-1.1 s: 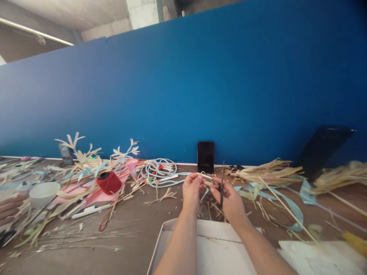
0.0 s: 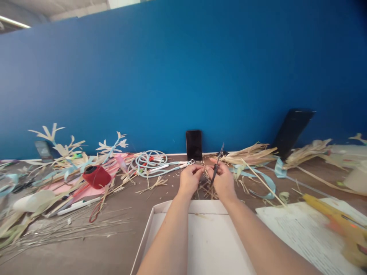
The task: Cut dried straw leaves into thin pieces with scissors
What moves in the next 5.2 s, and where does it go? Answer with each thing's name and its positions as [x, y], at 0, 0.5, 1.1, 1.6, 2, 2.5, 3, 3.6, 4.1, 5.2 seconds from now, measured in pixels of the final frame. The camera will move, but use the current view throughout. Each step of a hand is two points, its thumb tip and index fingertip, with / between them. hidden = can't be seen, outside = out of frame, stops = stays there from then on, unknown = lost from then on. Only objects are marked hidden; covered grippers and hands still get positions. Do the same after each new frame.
black-handled scissors: [216, 167] [217, 166] [201, 174] [202, 173] [202, 173] [208, 171] [214, 168] [215, 168] [211, 169] [224, 167]
short dried straw strip: [205, 167] [205, 171] [195, 165] [195, 165] [196, 164] [195, 165] [199, 165] [202, 164] [197, 162] [201, 194]
left hand: [205, 169]/[206, 169] [207, 170]/[206, 173] [194, 162]/[194, 164] [194, 162]/[195, 164] [195, 162]/[195, 164] [195, 162]/[196, 163] [198, 164]/[197, 163] [204, 169]/[202, 168] [199, 165]/[199, 165] [200, 198]/[198, 203]
right hand: [207, 166]/[211, 159] [208, 166]/[210, 160] [194, 176]/[193, 172] [194, 177]/[193, 171] [194, 177]/[193, 172] [198, 170]/[199, 167] [204, 169]/[204, 162] [205, 170]/[206, 162] [201, 170]/[202, 164] [217, 162]/[217, 160]

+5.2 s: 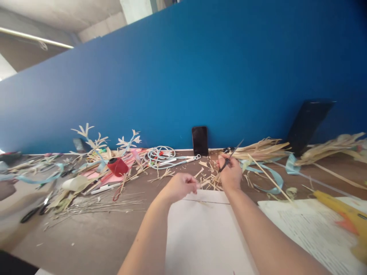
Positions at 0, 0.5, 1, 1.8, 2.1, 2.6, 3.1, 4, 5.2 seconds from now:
black-handled scissors: [227, 160] [226, 160] [225, 160] [217, 160] [218, 161] [210, 164] [202, 170] [206, 166] [201, 171]
short dried straw strip: [204, 184] [206, 219] stops
short dried straw strip: hidden hidden hidden [206, 167] [207, 166] [199, 161] [193, 159] stops
left hand: [201, 186]/[199, 190] [201, 180]/[203, 181] [204, 183]/[204, 181] [206, 170]/[207, 170] [208, 170]/[208, 171] [199, 163]/[199, 164] [193, 159]/[195, 160] [193, 159]/[195, 159] [193, 160]/[198, 162]
right hand: [220, 155]/[221, 154] [218, 156]/[220, 155] [217, 157]/[218, 155] [208, 162]/[210, 155] [209, 162]/[211, 155] [202, 166]/[201, 161] [196, 174]/[195, 170] [198, 169]/[198, 165] [195, 174]/[194, 173]

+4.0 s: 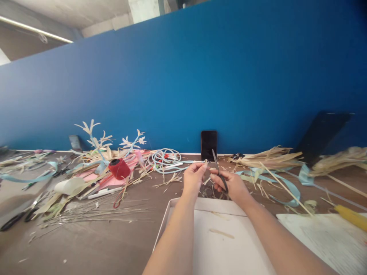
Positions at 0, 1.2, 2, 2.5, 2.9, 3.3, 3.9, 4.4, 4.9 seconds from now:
black-handled scissors: [220, 173] [214, 178] [213, 178] [214, 178] [221, 172] [225, 171] [229, 170] [222, 171] [215, 176]
short dried straw strip: [205, 165] [204, 164] [203, 165] [204, 165] [199, 163] [209, 167] [215, 171] [210, 172] [206, 167]
left hand: [207, 164]/[207, 165] [205, 166]/[209, 168] [204, 165]/[209, 172] [204, 165]/[207, 167] [199, 161]/[197, 163] [207, 164]/[203, 165] [216, 175]/[214, 177] [211, 168]/[210, 170] [206, 165]/[206, 164]
right hand: [211, 176]/[209, 172] [208, 182]/[204, 180] [207, 182]/[208, 186] [208, 181]/[206, 180] [212, 174]/[211, 170] [215, 175]/[214, 165] [219, 171]/[220, 162] [214, 175]/[212, 169] [208, 180]/[206, 178]

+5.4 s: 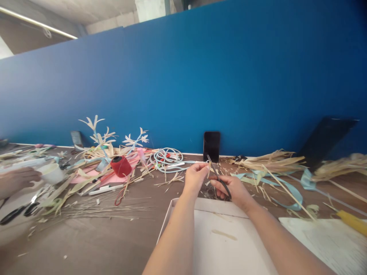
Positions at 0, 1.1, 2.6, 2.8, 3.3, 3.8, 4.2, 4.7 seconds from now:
black-handled scissors: [218, 177] [233, 169] [218, 175] [219, 175] [218, 175] [220, 174] [237, 168] [238, 169]
short dried straw strip: [209, 168] [219, 175] [210, 164] [210, 164] [210, 164] [209, 165] [217, 186] [226, 222]
left hand: [209, 167]/[210, 165] [221, 175]/[217, 176] [211, 165]/[211, 162] [211, 166]/[211, 162] [211, 166]/[211, 162] [211, 166]/[211, 164] [219, 177]/[216, 179] [221, 184]/[220, 185]
right hand: [211, 181]/[209, 179] [223, 173]/[221, 161] [212, 179]/[207, 177] [212, 179]/[207, 177] [212, 179]/[207, 177] [214, 176]/[211, 175] [230, 165]/[226, 165] [232, 165]/[227, 166]

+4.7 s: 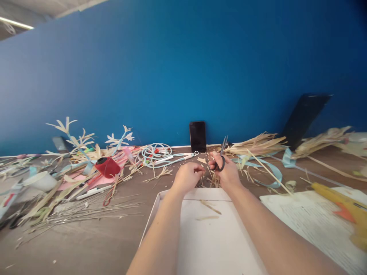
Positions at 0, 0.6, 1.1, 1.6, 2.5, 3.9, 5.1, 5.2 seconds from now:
black-handled scissors: [221, 156] [219, 155] [222, 155] [223, 155] [216, 155] [203, 165] [212, 159] [214, 158]
dried straw leaf piece: [202, 160] [202, 160] [202, 160] [201, 160] [207, 164] [194, 155] [199, 158] [200, 158]
left hand: [205, 172]/[205, 174] [208, 178]/[209, 181] [200, 174]/[201, 175] [197, 168]/[202, 162] [206, 167]/[205, 166] [195, 159]/[197, 153] [194, 157]/[194, 159] [197, 159]/[195, 160]
right hand: [215, 153]/[212, 154] [211, 154]/[209, 154] [214, 152]/[212, 153] [214, 152]/[215, 150] [204, 158]/[208, 150] [195, 169]/[193, 164] [202, 163]/[203, 153] [203, 161]/[205, 152]

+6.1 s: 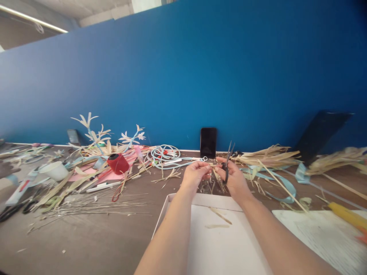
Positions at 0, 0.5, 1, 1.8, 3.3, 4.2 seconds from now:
black-handled scissors: [227, 164] [227, 165] [226, 165] [212, 173] [227, 165] [212, 175]
dried straw leaf piece: [213, 164] [214, 167] [213, 167] [203, 160] [213, 166] [202, 160]
left hand: [212, 165]/[209, 166] [215, 169]/[213, 168] [214, 171]/[212, 172] [203, 162]/[204, 160] [215, 169]/[214, 173] [202, 161]/[204, 161]
right hand: [216, 167]/[217, 158] [216, 168]/[218, 158] [215, 168]/[217, 158] [205, 177]/[203, 174] [218, 168]/[217, 157] [205, 177]/[202, 174]

